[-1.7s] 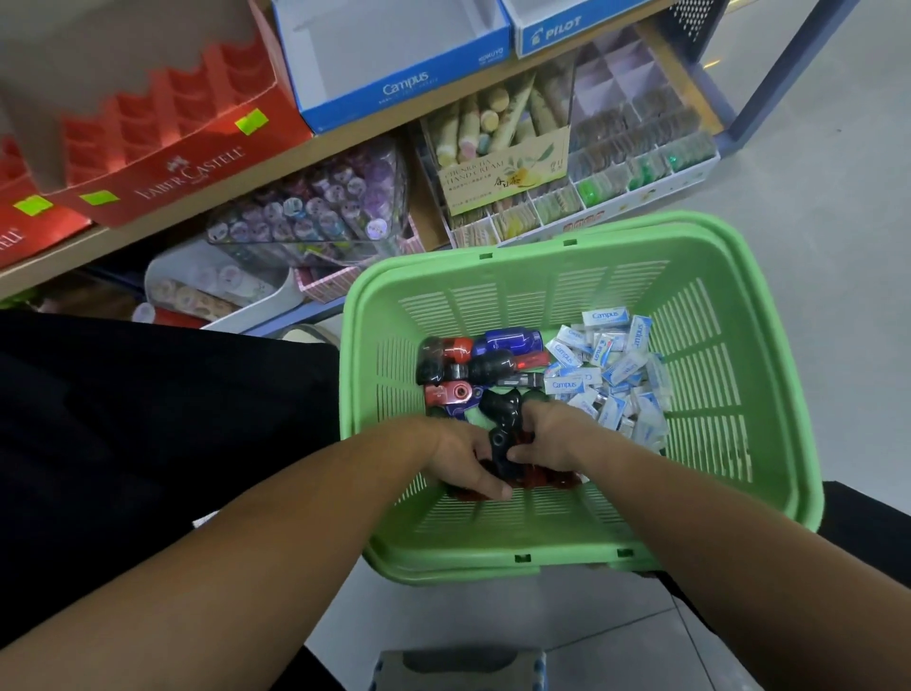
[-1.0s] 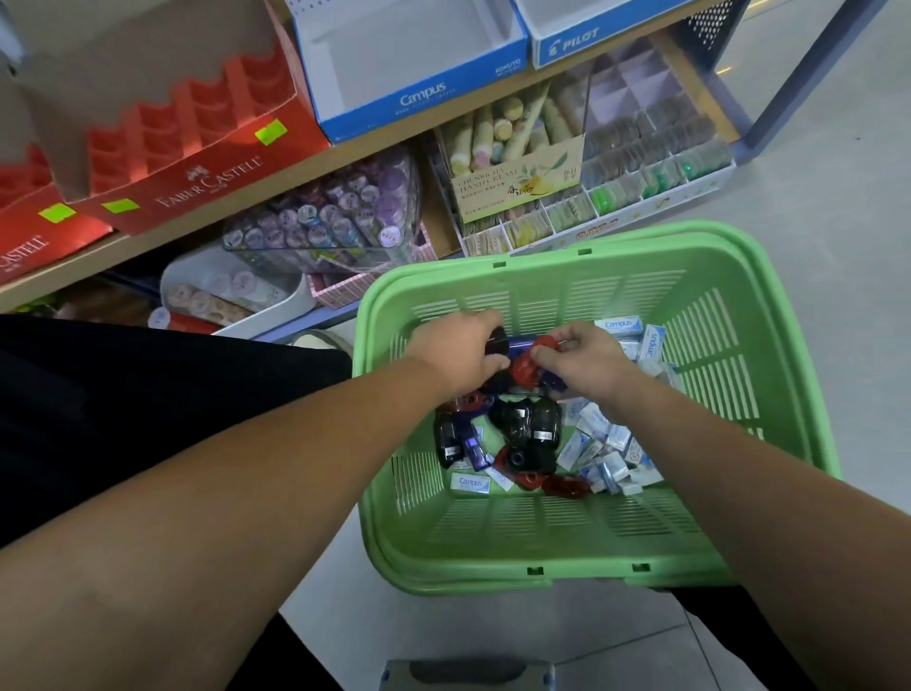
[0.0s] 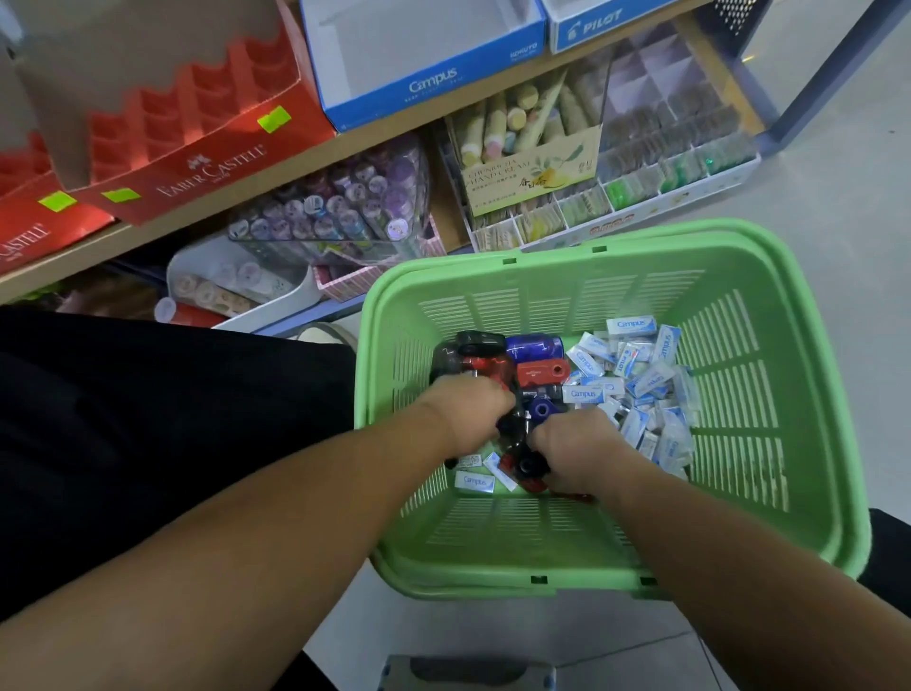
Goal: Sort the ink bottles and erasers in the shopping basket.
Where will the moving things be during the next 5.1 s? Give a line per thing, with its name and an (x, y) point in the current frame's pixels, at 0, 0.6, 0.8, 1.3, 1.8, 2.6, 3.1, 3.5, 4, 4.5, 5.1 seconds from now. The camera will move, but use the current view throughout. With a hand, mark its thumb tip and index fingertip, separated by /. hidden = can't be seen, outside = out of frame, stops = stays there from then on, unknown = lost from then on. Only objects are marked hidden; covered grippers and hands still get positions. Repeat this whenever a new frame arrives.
white and blue Campus eraser: (474, 482) (474, 482) (474, 482) (474, 482) (474, 482) (474, 482) (486, 482) (491, 472) (497, 459) (505, 444) (552, 425)
white and blue Campus eraser: (500, 472) (500, 472) (500, 472) (500, 472) (500, 472) (500, 472) (500, 472) (507, 475) (501, 494) (536, 438) (591, 353)
left hand: (493, 426)/(496, 416) (482, 483)/(496, 476) (475, 471)/(500, 450) (522, 468)/(506, 433) (522, 443)/(509, 440) (471, 462)/(493, 439) (481, 482)/(486, 471) (491, 486)/(474, 476) (477, 491)/(486, 489) (522, 421)/(518, 429) (543, 412)/(557, 414)
right hand: (542, 464)/(542, 451) (536, 383)/(550, 369) (531, 453)/(542, 455) (516, 479)/(535, 475) (510, 471)/(530, 484) (537, 453)/(550, 455) (521, 462)/(518, 470) (515, 484)/(508, 459) (514, 498)/(507, 483) (565, 433)/(581, 427) (606, 359)/(607, 361)

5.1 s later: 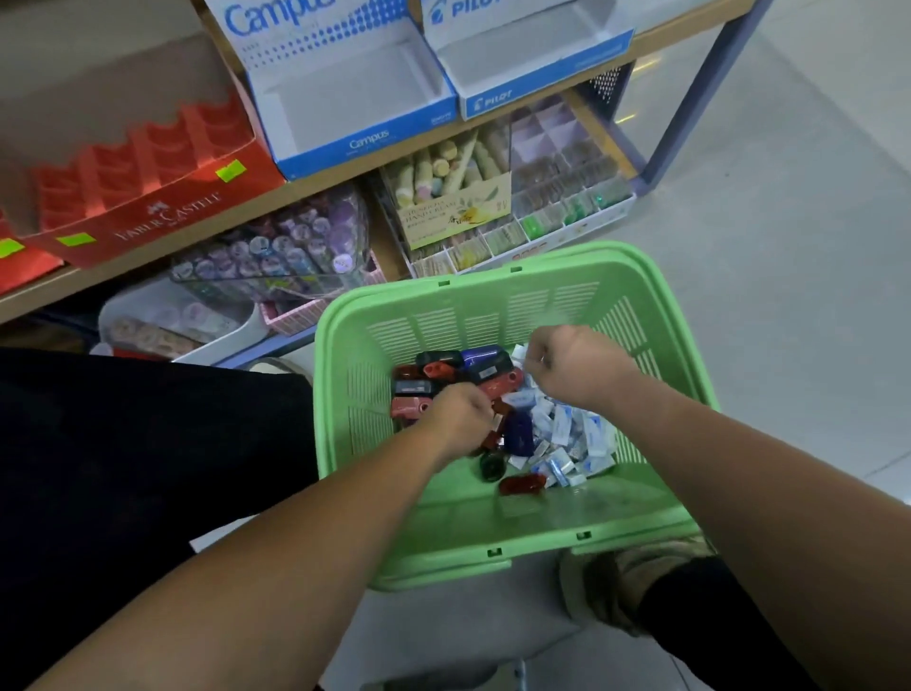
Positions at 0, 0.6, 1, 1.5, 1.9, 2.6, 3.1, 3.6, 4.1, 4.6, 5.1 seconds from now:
rounded red ink bottle: (522, 484) (522, 484) (522, 484) (522, 484) (522, 484) (456, 465) (503, 444) (503, 444) (503, 444) (503, 444) (495, 460)
black ink bottle with barcode: (492, 466) (492, 466) (492, 466) (488, 439) (488, 447) hidden hidden hidden hidden hidden hidden
left hand: (487, 415)/(500, 415) (450, 496)/(458, 495) (436, 443)/(451, 435) (461, 464)/(493, 441) (457, 476)/(463, 465) (446, 418)/(460, 406) (495, 402)/(524, 356) (476, 420)/(487, 383) (432, 436)/(443, 405) (475, 401)/(485, 380) (490, 409)/(491, 352)
right hand: (534, 361)/(535, 363) (492, 439)/(481, 428) (528, 435)/(507, 427) (502, 473)/(513, 467) (545, 469)/(523, 470) (470, 456)/(472, 462) (509, 412)/(518, 412) (496, 465)/(495, 453) (457, 446)/(457, 446) (504, 409)/(509, 418) (493, 447)/(501, 458)

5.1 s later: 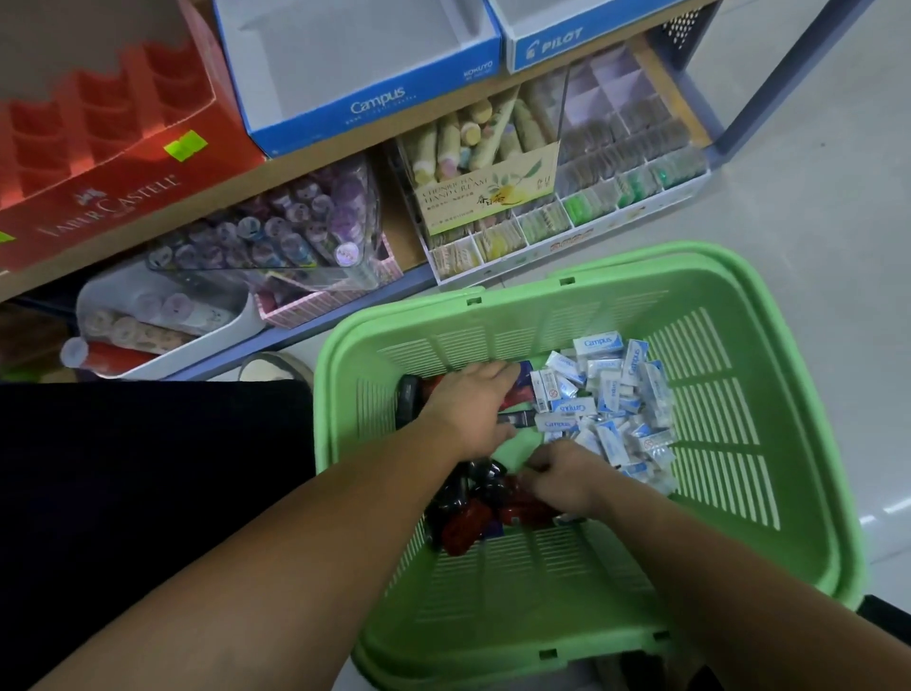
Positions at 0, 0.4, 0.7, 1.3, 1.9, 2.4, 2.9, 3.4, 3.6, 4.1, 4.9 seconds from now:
rounded red ink bottle: (524, 510) (524, 493) (518, 498) (508, 507) (475, 482) (497, 489) (517, 496) (534, 502) (534, 502) (542, 508) (533, 510)
blue ink bottle: hidden hidden hidden hidden hidden (512, 387) (532, 388) (522, 385) stops
left hand: (516, 428)/(519, 360) (529, 452)/(525, 366) (529, 453)/(509, 367) (462, 451)/(466, 390) (449, 428)/(468, 388) (447, 421)/(463, 385) (519, 407)/(508, 402) (484, 418)/(505, 403) (510, 415)/(513, 399) (513, 437)/(507, 407) (527, 398)/(517, 398)
right hand: (518, 474)/(526, 484) (537, 485)/(527, 493) (528, 500)/(519, 498) (507, 539)/(495, 500) (473, 491)/(466, 472) (474, 496)/(474, 465) (542, 449)/(532, 422) (592, 395)/(591, 375) (618, 397)/(619, 372) (546, 479)/(531, 474) (559, 442)/(542, 422)

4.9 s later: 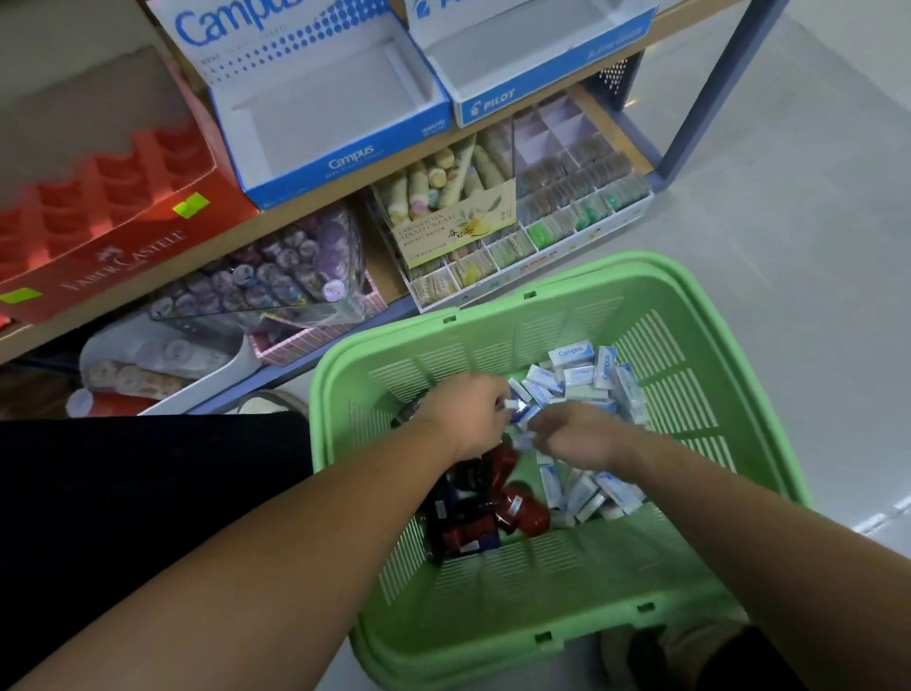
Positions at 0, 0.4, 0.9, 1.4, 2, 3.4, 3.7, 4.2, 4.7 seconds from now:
left hand: (510, 408)/(501, 409) (555, 451)/(552, 423) (525, 527)/(544, 489) (512, 494)/(499, 496) (539, 526)/(526, 529) (522, 510)/(521, 496) (539, 452)/(524, 448) (509, 415)/(522, 417) (535, 429)/(528, 380)
right hand: (543, 446)/(527, 430) (597, 413)/(593, 402) (576, 516)/(551, 522) (554, 535)/(555, 518) (560, 423)/(553, 418) (533, 439)/(526, 414) (599, 408)/(600, 379) (584, 416)/(586, 398) (554, 423)/(553, 419)

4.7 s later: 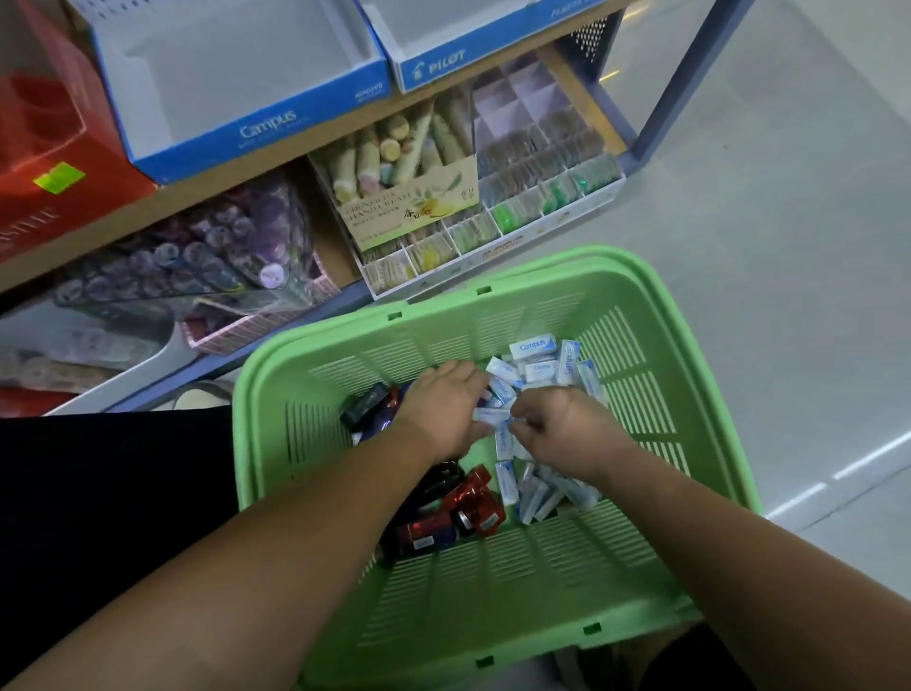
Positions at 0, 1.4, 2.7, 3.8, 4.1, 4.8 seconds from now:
rounded red ink bottle: (483, 513) (483, 513) hidden (442, 505) (435, 484) (406, 412)
left hand: (494, 425)/(489, 373) (494, 421)/(484, 408) (453, 446)/(465, 423) (418, 454)/(422, 425) (402, 441)/(412, 413) (343, 406)/(321, 375)
right hand: (512, 421)/(512, 416) (530, 399)/(541, 387) (469, 509)/(473, 491) (460, 536)/(455, 505) (441, 513)/(431, 484) (379, 403)/(376, 400)

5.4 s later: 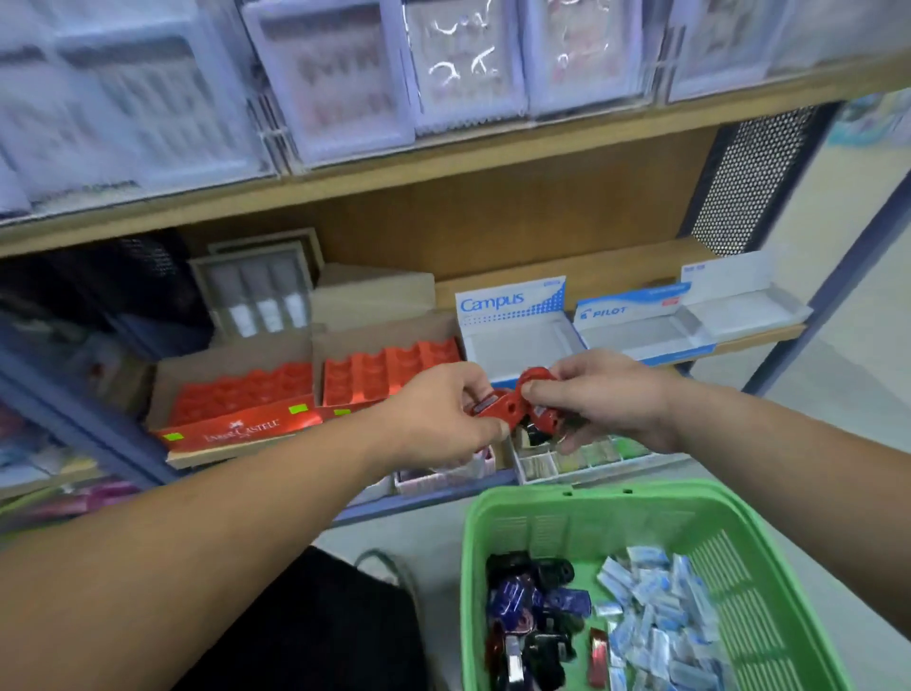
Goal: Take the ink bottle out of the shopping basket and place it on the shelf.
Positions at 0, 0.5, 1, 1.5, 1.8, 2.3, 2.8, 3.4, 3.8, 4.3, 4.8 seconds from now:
flat red ink bottle: (498, 407) (404, 327) (320, 341) (337, 360) stops
rounded red ink bottle: (539, 396) (467, 340) (392, 352) (407, 349) (382, 333) (346, 353) (309, 357) (290, 368) stops
black ink bottle: (534, 427) (458, 367) (383, 376) (387, 367) (358, 352) (256, 342) (287, 360) (288, 350) stops
left hand: (506, 426)/(491, 411) (412, 333)/(403, 319) (321, 343)/(315, 321) (327, 357)/(336, 339) (340, 334)/(347, 327) (258, 346)/(246, 333) (261, 363)/(286, 341) (261, 401)/(260, 396) (266, 392)/(261, 364) (421, 414)/(421, 410) (536, 587)/(538, 584)
right hand: (521, 392)/(528, 406) (456, 335)/(457, 346) (376, 344)/(392, 358) (394, 340)/(397, 351) (370, 329)/(370, 339) (328, 358)/(343, 349) (304, 353)/(301, 338) (291, 367)/(285, 358) (280, 377)/(275, 356) (457, 466)/(456, 441) (582, 610)/(583, 596)

